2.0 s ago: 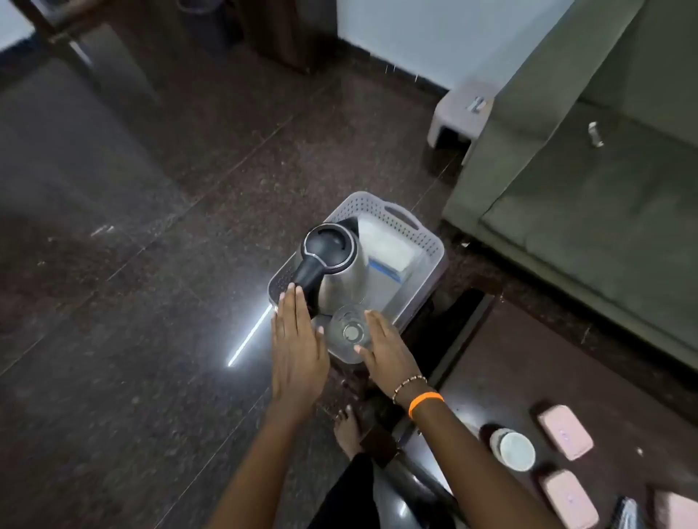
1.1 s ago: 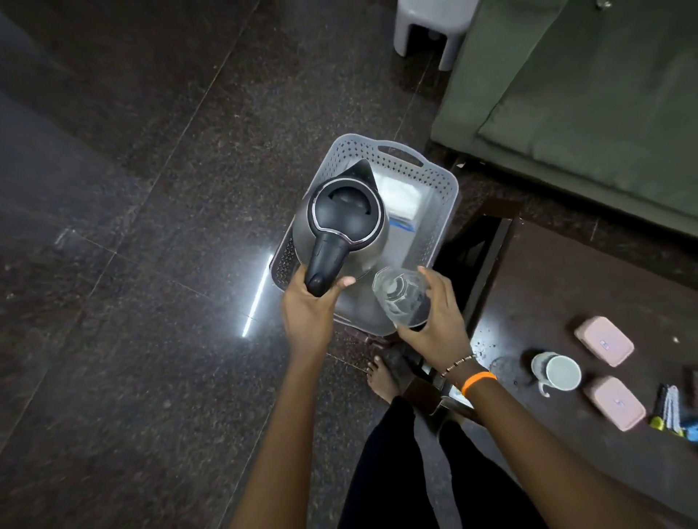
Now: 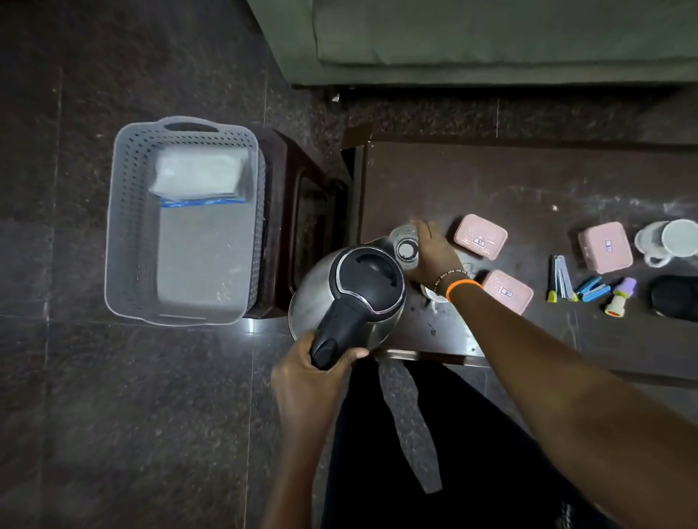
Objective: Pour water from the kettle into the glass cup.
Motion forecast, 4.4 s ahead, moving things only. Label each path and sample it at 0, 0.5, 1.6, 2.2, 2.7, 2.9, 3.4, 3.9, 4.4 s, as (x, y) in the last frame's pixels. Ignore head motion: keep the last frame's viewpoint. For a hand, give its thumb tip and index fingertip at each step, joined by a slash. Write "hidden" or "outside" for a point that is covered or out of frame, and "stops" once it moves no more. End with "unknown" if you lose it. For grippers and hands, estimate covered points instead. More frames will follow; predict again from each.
steel kettle with black lid and handle: (351, 297) (382, 303) (399, 305) (406, 306) (403, 309) (402, 310) (402, 314) stops
left hand: (368, 348)/(335, 351) (400, 344)/(368, 349) (414, 315)/(383, 337) (419, 312)/(389, 335) (417, 308)/(386, 332) (414, 309)/(385, 329) (416, 310)/(385, 329) (418, 306)/(390, 328) (419, 304)/(388, 327)
right hand: (402, 270)/(413, 221) (424, 277)/(419, 226) (449, 278)/(432, 238) (448, 282)/(434, 238) (449, 283)/(432, 238) (451, 281)/(433, 237) (451, 274)/(427, 241) stops

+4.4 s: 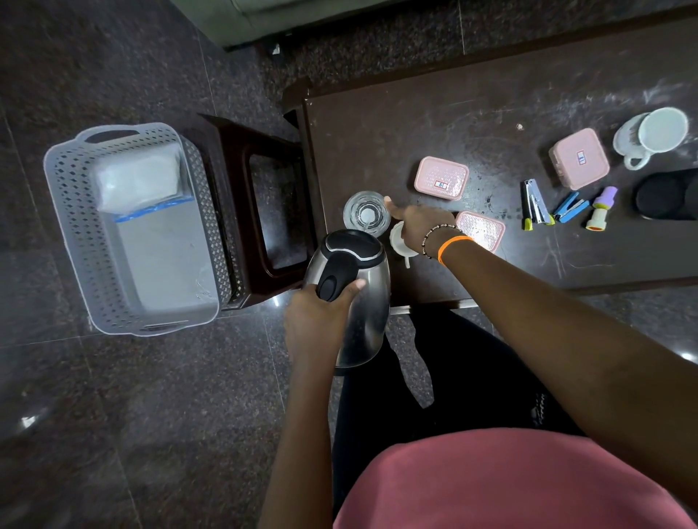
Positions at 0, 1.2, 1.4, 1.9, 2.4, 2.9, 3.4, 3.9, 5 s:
left hand: (364, 275)/(341, 302) (365, 278)/(343, 303) (365, 278)/(343, 302) (367, 271)/(344, 299) (369, 267)/(344, 292) (371, 265)/(346, 288) stops

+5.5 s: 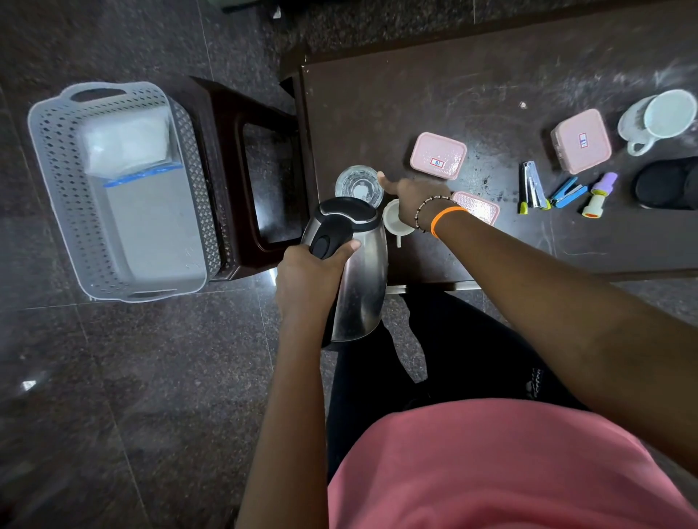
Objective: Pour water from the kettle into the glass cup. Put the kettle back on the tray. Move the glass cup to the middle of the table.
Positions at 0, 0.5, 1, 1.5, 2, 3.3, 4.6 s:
steel kettle with black lid and handle: (347, 263) (347, 263) (346, 262) (348, 260) (310, 245) (114, 210) (113, 227)
clear glass cup: (359, 187) (359, 187) (359, 187) (359, 187) (359, 187) (359, 187) (447, 140)
left hand: (359, 236)/(333, 262) (358, 237)/(332, 262) (357, 236)/(330, 258) (350, 255)/(327, 283) (284, 313)/(274, 310) (54, 282)/(42, 282) (392, 188)/(402, 180)
right hand: (407, 202)/(378, 172) (408, 205)/(379, 176) (408, 206)/(379, 173) (407, 205)/(379, 174) (377, 210)/(365, 191) (194, 221)/(202, 197) (443, 169)/(447, 106)

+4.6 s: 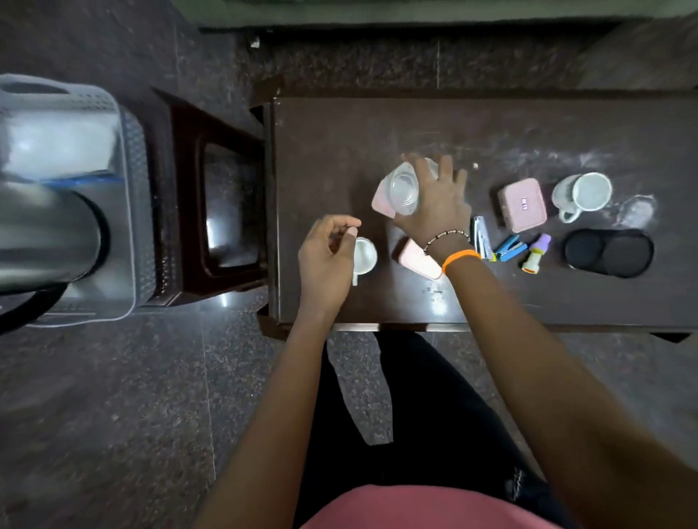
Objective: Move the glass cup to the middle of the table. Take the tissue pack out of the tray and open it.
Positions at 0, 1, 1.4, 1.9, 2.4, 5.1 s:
clear glass cup: (406, 189) (471, 168) stops
clear tissue bag with blue zip: (60, 147) (60, 147) (60, 147) (60, 147) (4, 130) (473, 246)
left hand: (350, 231)/(360, 224) (360, 222)/(374, 214) (157, 248)/(153, 229) (67, 263)/(71, 251) (16, 211)/(28, 209) (416, 291)/(424, 275)
right hand: (401, 216)/(407, 159) (436, 190)/(447, 147) (188, 220)/(167, 207) (99, 212)/(111, 190) (76, 193)/(44, 176) (431, 258)/(441, 234)

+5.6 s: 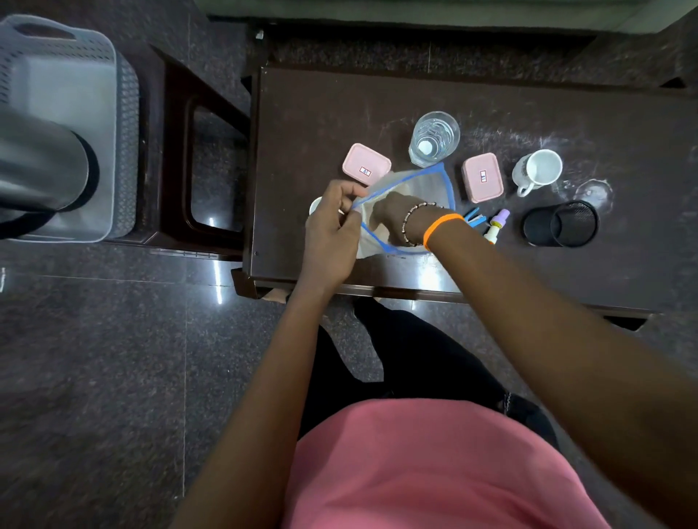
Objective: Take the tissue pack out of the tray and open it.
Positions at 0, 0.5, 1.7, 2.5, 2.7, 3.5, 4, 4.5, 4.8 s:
clear tissue bag with blue zip: (401, 207) (374, 234) (334, 224) (331, 235) (332, 242) (348, 237) (350, 239) (349, 232) (348, 233)
white tissue: hidden hidden hidden hidden hidden hidden (346, 242) (401, 203) (489, 125)
left hand: (353, 212)/(365, 197) (348, 219)/(361, 200) (313, 228)/(320, 205) (299, 231)/(302, 207) (299, 233)/(302, 210) (310, 231)/(318, 221) (313, 233)/(326, 245) (306, 256)/(309, 249) (314, 256)/(286, 222)
right hand: (389, 228)/(376, 215) (366, 247)/(358, 235) (336, 250)/(325, 245) (342, 241)/(337, 237) (333, 240)/(331, 239) (323, 238)/(317, 245) (357, 241)/(348, 251) (432, 201)/(405, 187) (485, 137)/(493, 115)

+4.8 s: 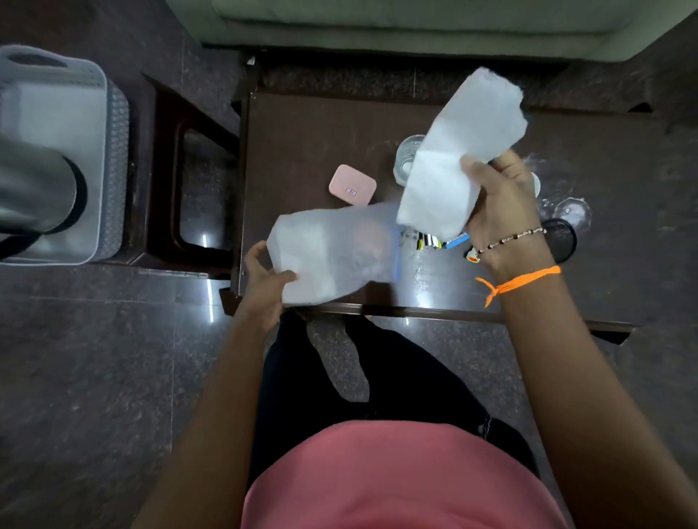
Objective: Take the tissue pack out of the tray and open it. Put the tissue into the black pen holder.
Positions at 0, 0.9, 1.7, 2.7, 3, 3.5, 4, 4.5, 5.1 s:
clear tissue bag with blue zip: (333, 253) (387, 247) (453, 263) (426, 243) (399, 273) (366, 293) (387, 299) (431, 270) (453, 270)
white tissue: (460, 153) (395, 238) (554, 242) (545, 242) stops
left hand: (299, 277)/(272, 244) (385, 225)/(386, 233) (427, 245)/(436, 235) (412, 278)/(371, 245) (340, 226)/(351, 235) (335, 280)/(349, 260) (360, 287)/(350, 285) (401, 289)/(402, 287) (433, 263)/(437, 263)
right hand: (458, 164)/(463, 144) (408, 232)/(419, 216) (580, 230)/(573, 230) (474, 256)/(470, 258) (447, 251)/(447, 247) (393, 308)/(408, 264) (424, 290)/(429, 301) (471, 294)/(456, 274) (551, 266)/(545, 261)

